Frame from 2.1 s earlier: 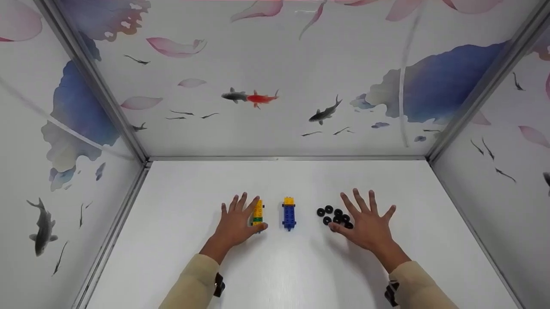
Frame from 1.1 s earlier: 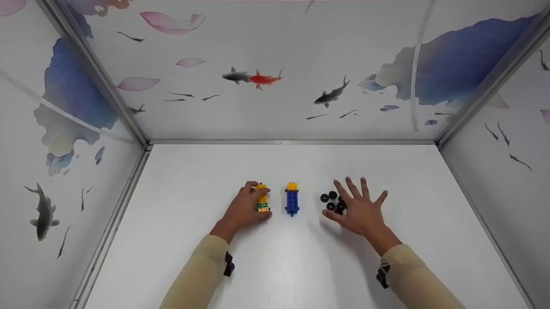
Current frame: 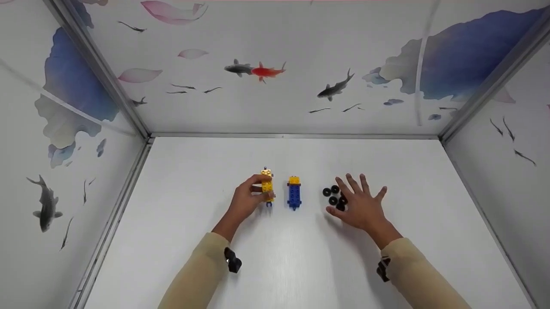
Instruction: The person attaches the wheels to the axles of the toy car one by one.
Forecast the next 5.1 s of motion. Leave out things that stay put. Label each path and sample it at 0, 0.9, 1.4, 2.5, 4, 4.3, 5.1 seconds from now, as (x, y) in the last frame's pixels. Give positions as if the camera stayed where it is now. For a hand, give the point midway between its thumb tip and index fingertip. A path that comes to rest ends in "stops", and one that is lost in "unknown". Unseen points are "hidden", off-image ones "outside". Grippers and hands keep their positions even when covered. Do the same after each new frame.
yellow toy block car: (267, 186) (272, 192) (274, 192) (287, 196) (291, 192) (286, 189) (285, 191)
black toy wheel: (333, 201) (333, 201) (328, 194) (296, 185) (299, 181) (292, 178) (292, 179)
left hand: (276, 187) (277, 186) (279, 186) (290, 190) (294, 185) (288, 183) (288, 184)
right hand: (335, 194) (335, 204) (329, 197) (299, 187) (305, 185) (319, 189) (347, 207)

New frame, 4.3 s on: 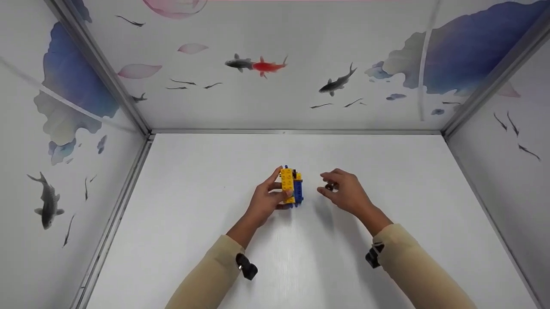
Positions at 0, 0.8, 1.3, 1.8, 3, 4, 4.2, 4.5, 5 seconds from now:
black toy wheel: hidden (342, 204) (342, 204) (342, 204) (327, 195) (304, 198) stops
right hand: (322, 185) (349, 202) (343, 207) (343, 207) (327, 197) (306, 201) stops

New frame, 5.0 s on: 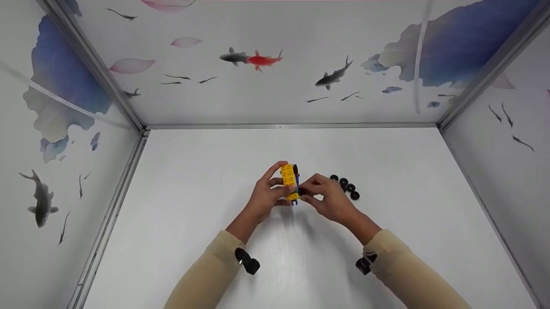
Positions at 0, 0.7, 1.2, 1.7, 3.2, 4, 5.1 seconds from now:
black toy wheel: (296, 169) (295, 171) (296, 170) (296, 170) hidden hidden (284, 204)
black toy wheel: (301, 191) (298, 193) (299, 193) (298, 194) (301, 201) (280, 189) hidden
left hand: (294, 175) (294, 176) (293, 174) (292, 175) (298, 187) (283, 174) (285, 172)
right hand: (303, 195) (300, 196) (300, 196) (305, 178) (297, 168) (302, 175) (294, 198)

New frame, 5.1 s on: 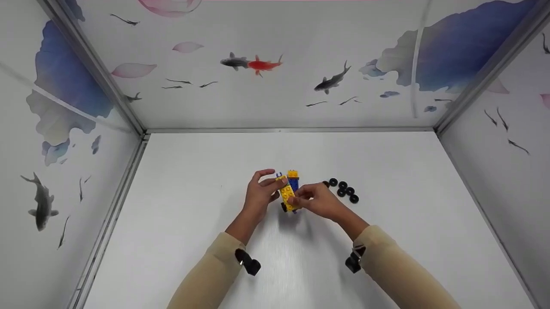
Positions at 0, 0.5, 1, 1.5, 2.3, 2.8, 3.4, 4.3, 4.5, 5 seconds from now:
yellow toy block car: (287, 193) (286, 190) (288, 187) (289, 187) (289, 186) (285, 183) stops
black toy wheel: (284, 207) (280, 203) (281, 200) (282, 199) (282, 196) (278, 194) stops
black toy wheel: (354, 199) (354, 199) (354, 199) (354, 199) (354, 199) (354, 199) (355, 198) (355, 197) (355, 196) (349, 186)
left hand: (284, 175) (283, 172) (291, 177) (293, 185) (296, 191) stops
right hand: (294, 201) (293, 200) (295, 196) (295, 194) (296, 193) (300, 191) (331, 190) (358, 199) (358, 199) (348, 187)

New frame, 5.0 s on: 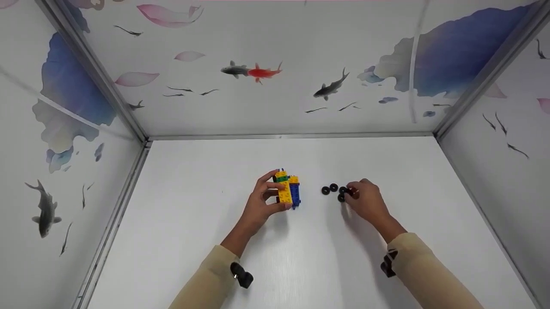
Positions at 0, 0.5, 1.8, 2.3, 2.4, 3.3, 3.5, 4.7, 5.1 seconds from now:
yellow toy block car: (284, 189) (287, 190) (294, 193) (293, 192) (295, 192) (293, 193) stops
black toy wheel: (275, 179) (277, 181) (285, 183) (285, 179) (288, 180) (284, 183) stops
black toy wheel: (349, 191) (324, 182) (303, 180) (307, 182) (308, 181) (303, 181) (303, 181) stops
right hand: (348, 192) (326, 185) (305, 184) (307, 183) (307, 183) (305, 183) (304, 184) stops

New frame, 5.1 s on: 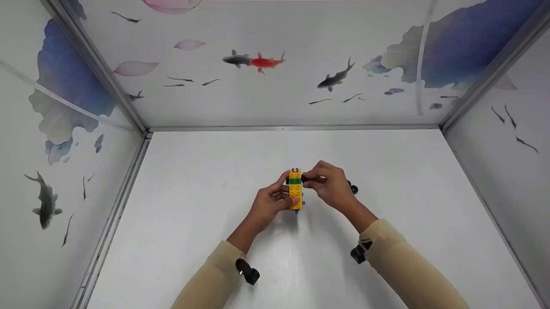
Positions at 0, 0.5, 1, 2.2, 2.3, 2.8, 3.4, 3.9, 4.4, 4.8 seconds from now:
black toy wheel: (304, 179) (303, 178) (303, 177) (294, 175) (294, 175) (293, 176) (298, 175) stops
black toy wheel: (354, 189) (354, 189) (354, 189) (354, 189) (354, 189) (354, 190) (349, 180) (341, 180) (329, 182) (320, 191)
right hand: (307, 181) (305, 181) (306, 180) (354, 189) (355, 191) (356, 192) (353, 181) (345, 180) (332, 183) (319, 193)

